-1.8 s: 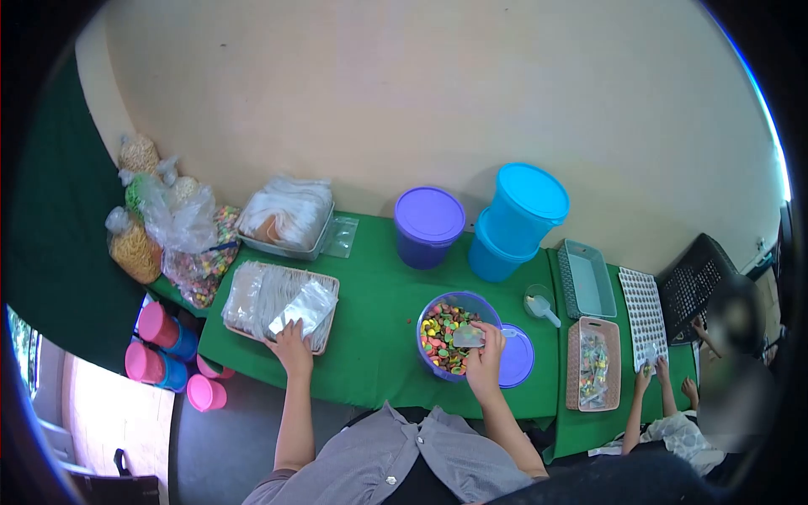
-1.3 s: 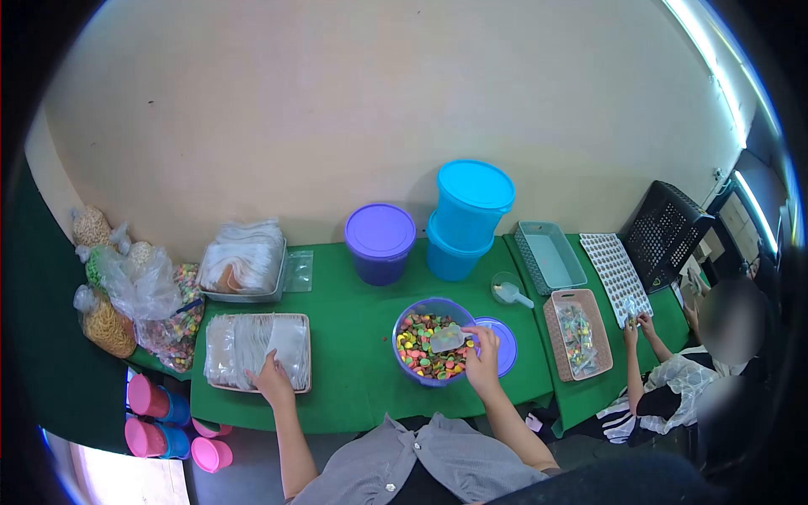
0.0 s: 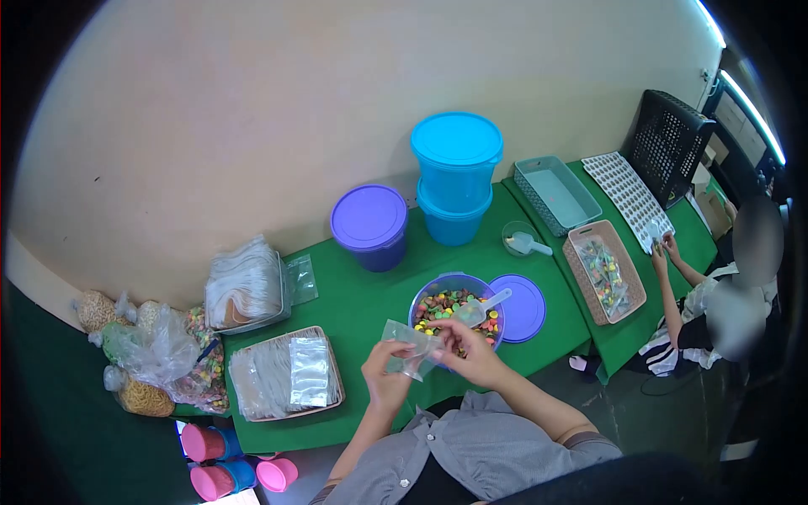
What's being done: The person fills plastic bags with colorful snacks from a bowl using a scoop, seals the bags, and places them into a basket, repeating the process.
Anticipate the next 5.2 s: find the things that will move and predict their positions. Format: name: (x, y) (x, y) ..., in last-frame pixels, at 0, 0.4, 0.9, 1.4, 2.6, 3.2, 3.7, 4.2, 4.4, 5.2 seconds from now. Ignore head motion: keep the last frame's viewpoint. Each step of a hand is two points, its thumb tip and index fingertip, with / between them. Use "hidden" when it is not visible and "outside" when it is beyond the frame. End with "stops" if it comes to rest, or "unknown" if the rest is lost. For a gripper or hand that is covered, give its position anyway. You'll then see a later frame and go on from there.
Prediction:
translucent plastic scoop: (477, 309) (477, 309) (477, 309) (477, 309) (467, 320) (446, 345) (443, 346) (479, 340) (470, 351) (461, 322)
clear zip bag: (412, 348) (407, 349) (400, 367) (391, 362) (373, 365) (377, 365) (378, 366) stops
left hand: (416, 358)/(404, 339) (435, 380)/(432, 348) (409, 360)/(388, 342) (373, 365)/(348, 331) (393, 364)/(370, 336) (398, 364)/(374, 339) (398, 363)/(376, 340) (398, 362)/(376, 342) (401, 363)/(379, 341) (404, 361)/(383, 342)
right hand: (436, 353)/(430, 329) (435, 368)/(444, 369) (411, 393)/(404, 325) (416, 385)/(405, 344) (490, 323)/(483, 308) (465, 340)/(456, 333) (463, 341)/(455, 335) (496, 333)/(501, 329) (484, 347)/(498, 347) (478, 327)/(482, 325)

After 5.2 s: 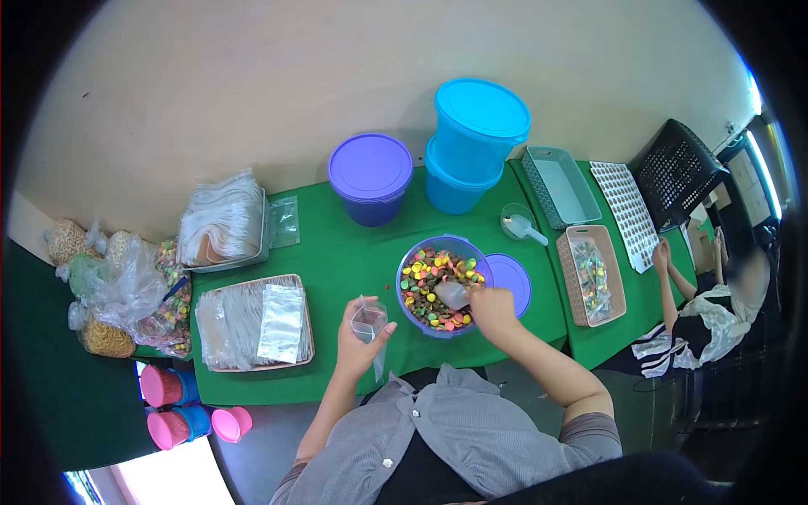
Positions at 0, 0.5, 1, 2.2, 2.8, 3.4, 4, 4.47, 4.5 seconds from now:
translucent plastic scoop: (454, 294) (445, 296) (488, 284) (459, 288) (449, 294) (446, 296) (469, 297) (482, 264) (477, 263)
clear zip bag: (371, 330) (370, 328) (369, 327) (374, 326) (401, 329) (373, 336) (428, 309) (406, 303) (399, 301)
left hand: (393, 326)/(373, 302) (392, 326)/(372, 301) (391, 323)/(371, 300) (394, 324)/(375, 302) (416, 331)/(410, 310) (395, 352)/(381, 319) (442, 330)/(433, 289) (425, 306)/(403, 283) (421, 301)/(397, 282)
right hand: (471, 302)/(474, 301) (460, 298)/(471, 300) (499, 291)/(507, 287) (468, 273)/(464, 277) (461, 279)/(455, 281) (475, 275)/(466, 279) (480, 283)/(478, 280) (495, 254)/(491, 252) (491, 252)/(488, 250)

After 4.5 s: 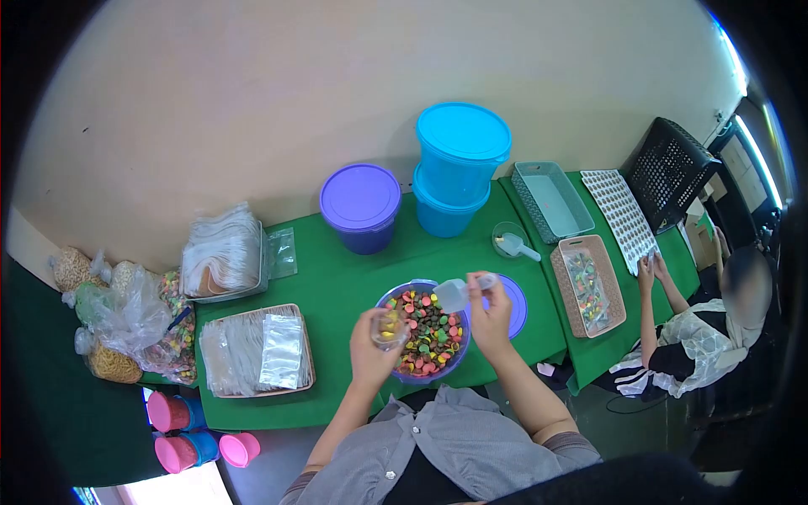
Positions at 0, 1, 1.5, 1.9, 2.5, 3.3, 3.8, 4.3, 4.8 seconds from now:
translucent plastic scoop: (458, 293) (438, 303) (429, 302) (433, 306) (439, 314) (434, 318) (438, 309) (433, 329) (435, 335)
clear zip bag: (388, 331) (371, 342) (363, 343) (362, 340) (366, 340) (360, 337) (377, 339) (393, 343) (363, 340)
left hand: (409, 329)/(385, 313) (394, 344)/(371, 329) (388, 344)/(366, 328) (387, 342)/(365, 326) (392, 340)/(370, 325) (386, 340)/(364, 324) (396, 350)/(377, 326) (415, 356)/(396, 322) (359, 336)/(351, 324)
right hand: (473, 281)/(470, 278) (441, 299)/(439, 295) (437, 314)/(433, 305) (440, 310)/(437, 303) (442, 306)/(439, 306) (447, 303)/(444, 307) (462, 290)/(453, 292) (442, 330)/(441, 314) (446, 314)/(450, 301)

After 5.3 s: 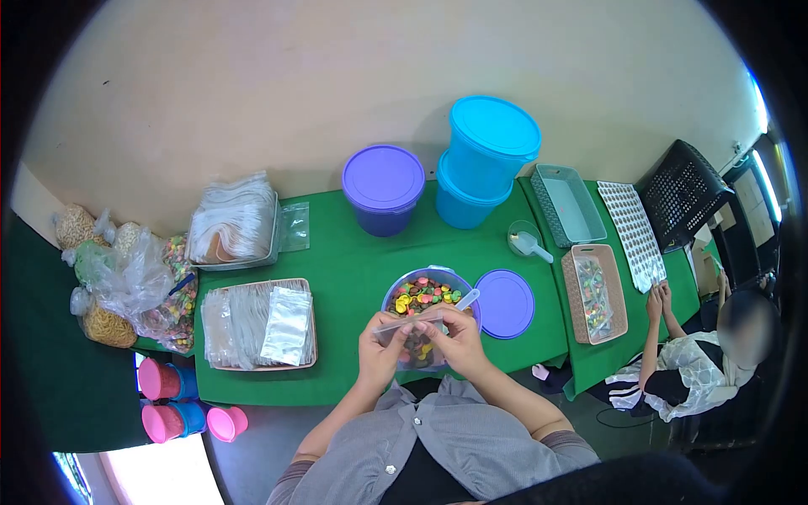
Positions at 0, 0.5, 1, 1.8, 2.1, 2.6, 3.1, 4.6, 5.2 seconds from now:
clear zip bag: (415, 342) (430, 356) (441, 351) (546, 304) (596, 308) stops
clear zip bag: hidden hidden hidden hidden hidden hidden hidden (481, 334) (441, 346)
left hand: (407, 324)/(406, 327) (408, 332)/(419, 322) (439, 357)/(441, 338) (539, 307)/(531, 287) (570, 306)/(567, 289) (556, 296)/(555, 286) (441, 300)/(439, 289) (460, 356)/(449, 323) (454, 356)/(462, 345)
right hand: (420, 328)/(415, 322) (453, 328)/(441, 325) (451, 349)/(473, 316) (566, 320)/(557, 309) (598, 313)/(606, 305) (600, 307)/(611, 296) (550, 301)/(569, 274) (496, 329)/(483, 322) (470, 345)/(465, 322)

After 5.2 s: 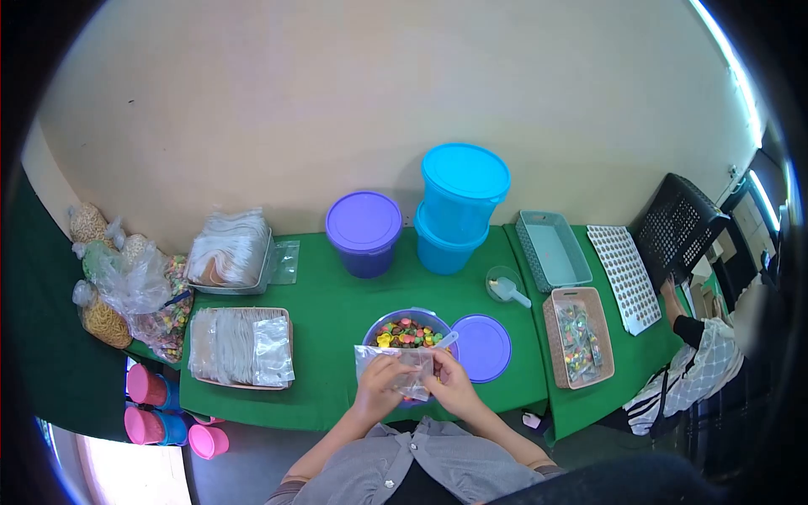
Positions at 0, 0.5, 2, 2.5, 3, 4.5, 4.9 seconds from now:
translucent plastic scoop: (443, 343) (443, 343) (426, 364) (427, 317) (399, 316) (432, 335) (434, 340)
clear zip bag: (394, 371) (400, 367) (300, 369) (311, 375) (317, 378) (345, 372) (358, 373)
left hand: (408, 383)/(413, 371) (421, 379)/(413, 341) (319, 359)/(284, 347) (330, 364)/(304, 357) (336, 368)/(313, 358) (362, 364)/(344, 356) (380, 365)/(360, 356)
right hand: (423, 373)/(420, 351) (415, 360)/(420, 346) (448, 367)/(441, 358) (433, 307)/(433, 299) (414, 316)/(406, 311) (431, 334)/(437, 331) (436, 334)/(441, 335)

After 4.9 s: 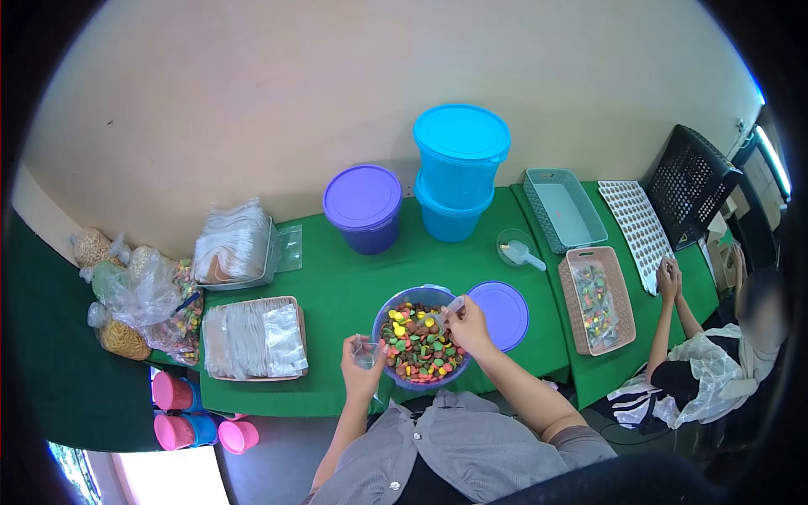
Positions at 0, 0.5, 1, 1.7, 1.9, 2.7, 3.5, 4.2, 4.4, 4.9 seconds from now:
translucent plastic scoop: (443, 317) (427, 326) (422, 333) (448, 315) (455, 321) (449, 317) (450, 312) (444, 312) (444, 312) (429, 330)
clear zip bag: (366, 359) (365, 362) (367, 363) (383, 349) (401, 344) (410, 332) (384, 343) (434, 363) (426, 366) (353, 376)
left hand: (388, 348)/(367, 341) (384, 354)/(364, 344) (384, 353)/(365, 344) (401, 353)/(379, 331) (418, 356)/(400, 325) (431, 345)/(411, 313) (373, 327)/(360, 310) (423, 344)/(434, 321) (447, 366)/(440, 328) (361, 361)/(339, 327)
right hand: (445, 310)/(450, 311) (437, 316)/(442, 313) (432, 322)/(436, 319) (470, 302)/(469, 305) (477, 305)/(476, 307) (456, 310)/(466, 312) (469, 293)/(472, 294) (446, 337)/(438, 338) (436, 357)/(434, 344) (444, 298)/(451, 288)

